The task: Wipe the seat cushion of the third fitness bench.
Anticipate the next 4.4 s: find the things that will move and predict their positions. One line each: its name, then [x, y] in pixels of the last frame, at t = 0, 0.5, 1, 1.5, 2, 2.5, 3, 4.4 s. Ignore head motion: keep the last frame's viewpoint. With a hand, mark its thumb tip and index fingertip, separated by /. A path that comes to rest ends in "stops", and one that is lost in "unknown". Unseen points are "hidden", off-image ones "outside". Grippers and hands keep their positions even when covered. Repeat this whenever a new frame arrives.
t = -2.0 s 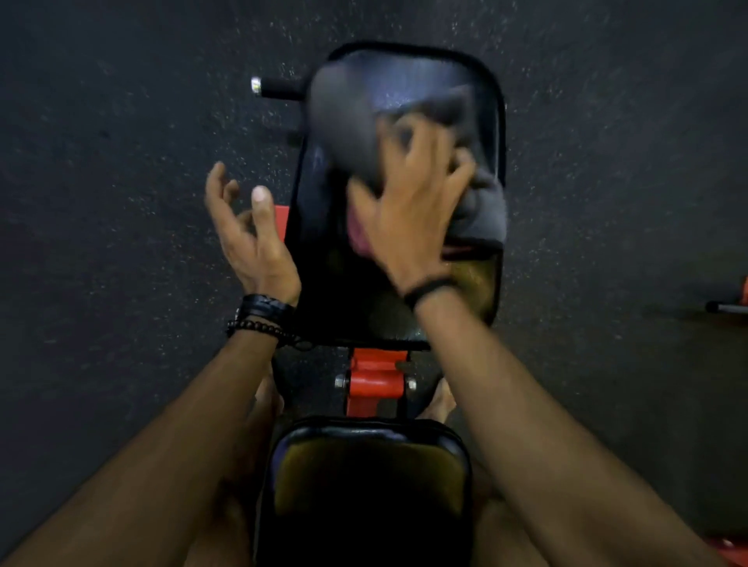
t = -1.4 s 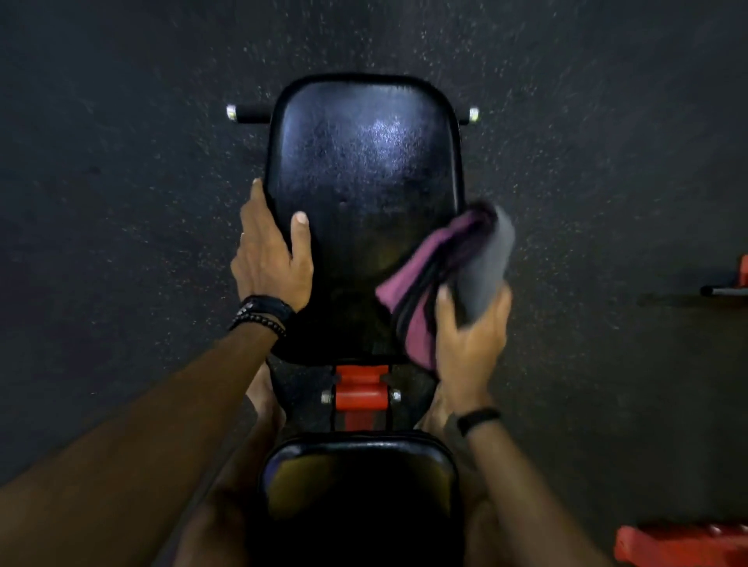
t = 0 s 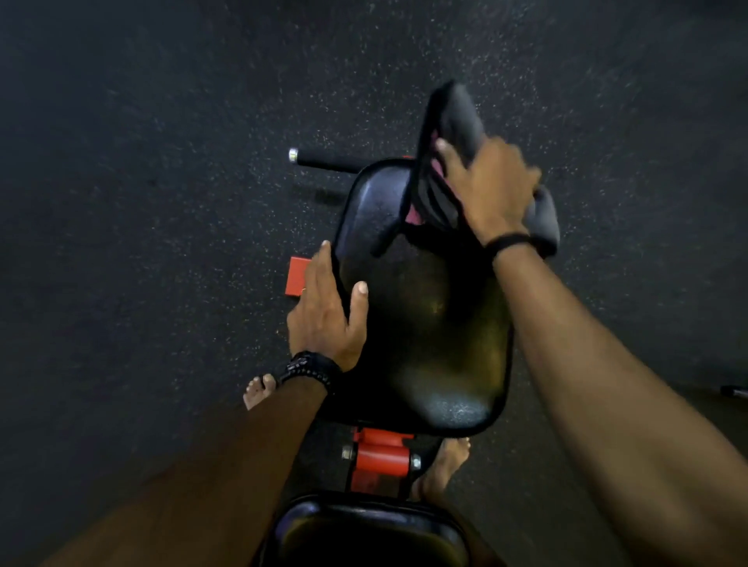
gray and pink cleaning cloth: [462, 170] [341, 285] [437, 403] [505, 227] [479, 213] [476, 200] [466, 195] [348, 263]
left hand: [361, 279]/[325, 238] [206, 287]/[187, 270] [324, 281]/[306, 242] [356, 293]/[332, 249] [356, 293]/[331, 249] [343, 291]/[326, 252] [339, 289]/[314, 254] [293, 300]/[269, 269]
right hand: [448, 137]/[481, 152] [285, 343]/[302, 322] [420, 442]/[388, 423] [508, 196]/[525, 203] [450, 189]/[501, 186] [447, 180]/[493, 176] [428, 176]/[465, 173] [297, 286]/[322, 252]

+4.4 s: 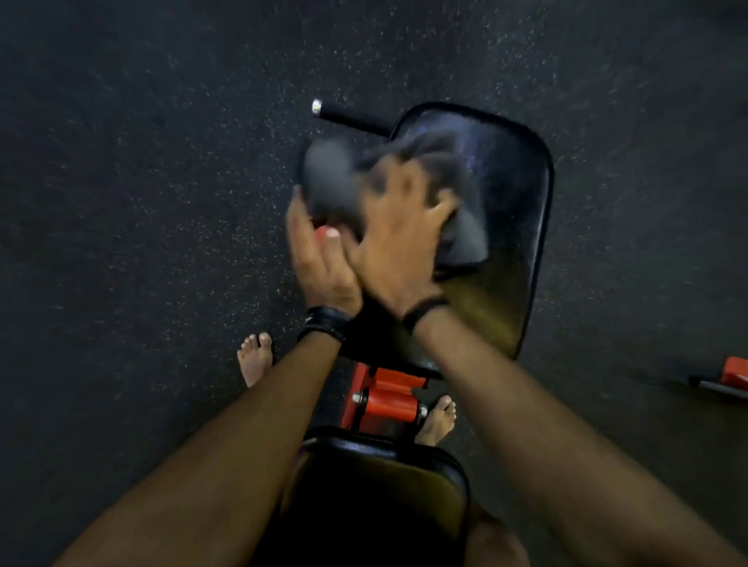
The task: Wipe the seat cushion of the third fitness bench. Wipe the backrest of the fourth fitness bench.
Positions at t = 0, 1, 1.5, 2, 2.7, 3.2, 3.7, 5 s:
gray and pink cleaning cloth: [392, 196] [564, 400] hidden hidden hidden hidden hidden hidden
left hand: [336, 225]/[310, 194] [382, 405]/[370, 362] unknown
right hand: [339, 212]/[364, 184] [582, 432]/[597, 361] unknown

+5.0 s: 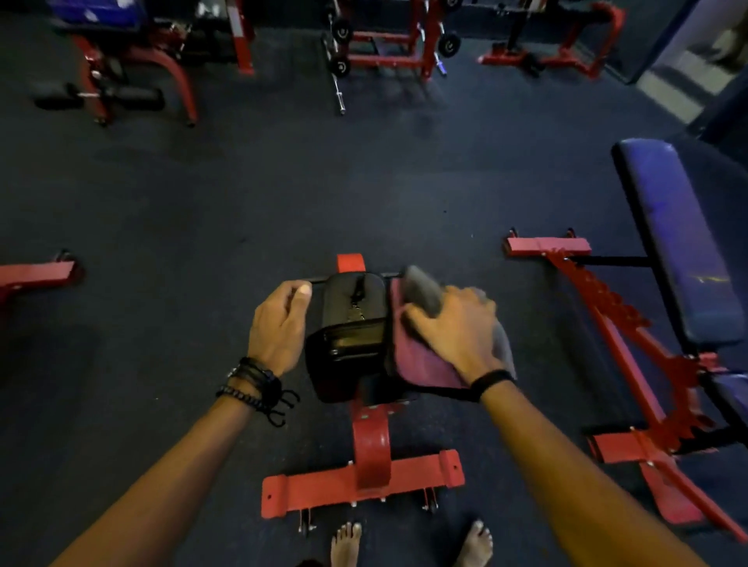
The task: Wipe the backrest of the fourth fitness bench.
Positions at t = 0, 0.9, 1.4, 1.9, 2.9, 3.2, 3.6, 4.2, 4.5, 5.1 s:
gray and pink cleaning cloth: [435, 333] [456, 332] [411, 325] [422, 339] [425, 341] [384, 346] [361, 351] [339, 354] [360, 347] [365, 335]
left hand: [304, 286]/[314, 288] [392, 296]/[353, 291] [364, 285]/[333, 272] [348, 279]/[316, 268] [505, 389]/[428, 414] [501, 343]/[437, 375] [430, 315]/[394, 358] [426, 300]/[398, 358] [426, 305]/[404, 361] [405, 299]/[398, 355]
right hand: [410, 301]/[437, 307] [447, 301]/[443, 317] [363, 315]/[367, 307] [390, 341]/[384, 308] [430, 363]/[387, 351] [395, 365]/[340, 357] [376, 368]/[338, 377] [351, 369]/[313, 372] [361, 356]/[338, 361] [380, 341]/[355, 353]

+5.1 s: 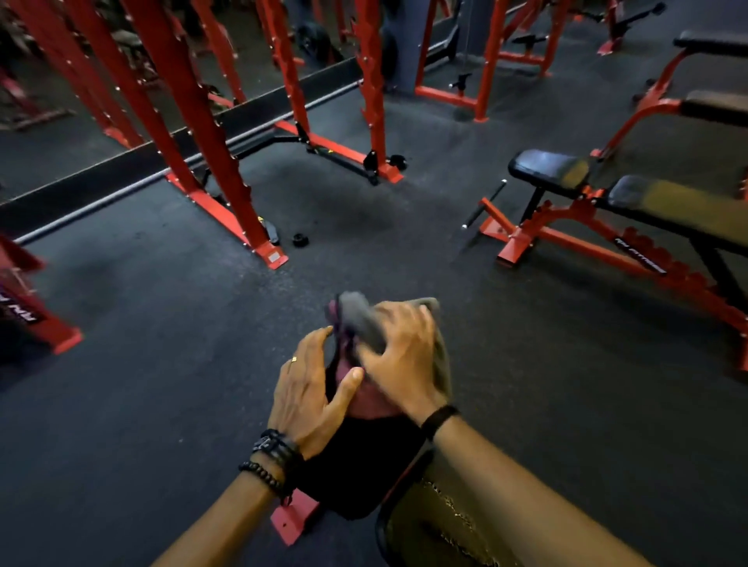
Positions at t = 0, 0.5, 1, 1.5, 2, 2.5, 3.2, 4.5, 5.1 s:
gray and pink cleaning cloth: [376, 348] [406, 325] [443, 336] [433, 352] [437, 374] [427, 398] [427, 456] [411, 476] [395, 505]
left hand: [357, 368]/[332, 328] [416, 337]/[400, 292] [436, 341]/[424, 302] [429, 356]/[418, 322] [419, 343]/[421, 325] [412, 343]/[416, 326] stops
right hand: [358, 343]/[371, 327] [408, 311]/[404, 319] [446, 327]/[457, 306] [430, 340]/[421, 332] [433, 363]/[424, 357] [434, 388]/[424, 382] [430, 444]/[432, 440] [415, 465]/[426, 472] [399, 492]/[412, 503]

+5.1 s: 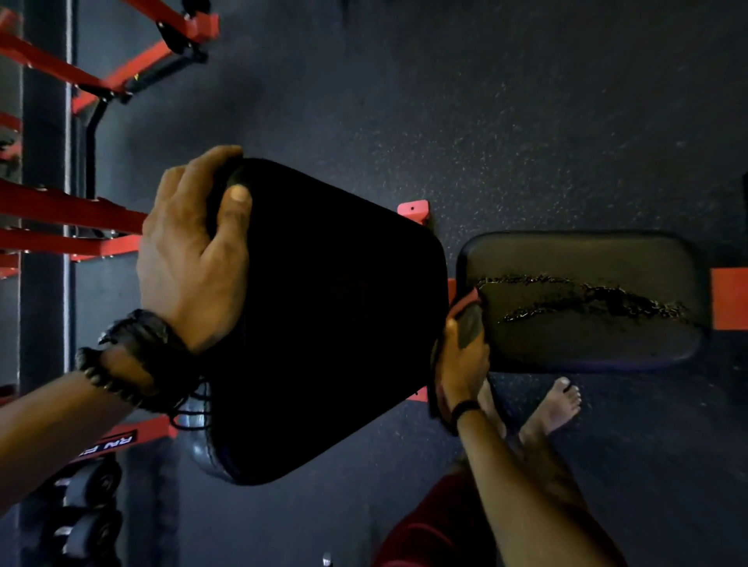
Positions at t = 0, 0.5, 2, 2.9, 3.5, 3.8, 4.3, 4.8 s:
gray and pink cleaning cloth: [460, 333] [448, 362] [297, 406] [266, 361] [298, 149] [261, 383] [334, 328] [419, 223]
left hand: [236, 184]/[233, 143] [238, 182]/[236, 142] [182, 187]/[226, 141] [109, 184]/[188, 164] [173, 234]/[189, 166] [154, 230]/[188, 171] [167, 231]/[193, 169] [207, 238]/[199, 173]
right hand: [453, 321]/[476, 315] [439, 350]/[467, 340] [245, 410]/[332, 344] [234, 378]/[271, 318] [249, 158]/[322, 144] [238, 416]/[260, 376] [298, 363]/[357, 307] [395, 239]/[411, 242]

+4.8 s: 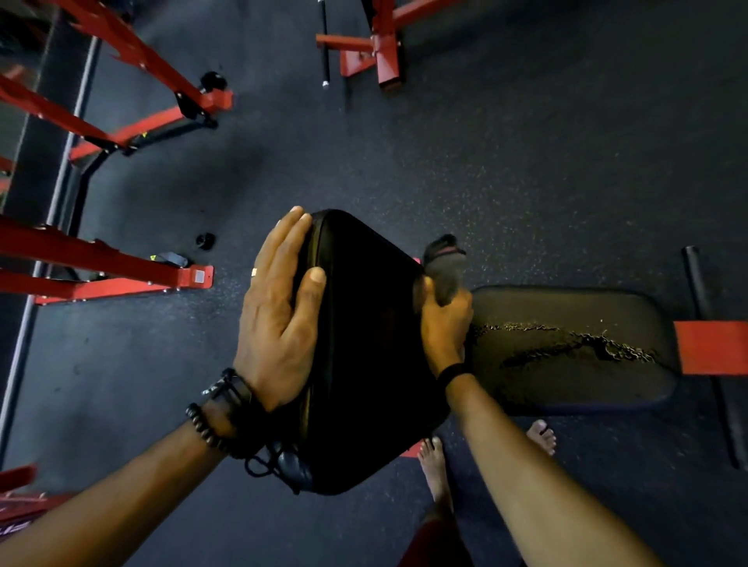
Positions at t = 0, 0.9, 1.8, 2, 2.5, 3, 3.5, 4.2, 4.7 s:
gray and pink cleaning cloth: [443, 271] [458, 317] [425, 406] [459, 328] [459, 330] [465, 349] [467, 338] [383, 385] [369, 380]
right hand: [424, 284]/[434, 288] [447, 316]/[457, 309] [401, 419]/[432, 384] [444, 314]/[449, 316] [446, 324]/[456, 327] [453, 341]/[458, 337] [454, 324]/[458, 331] [362, 397]/[382, 362] [327, 410]/[372, 369]

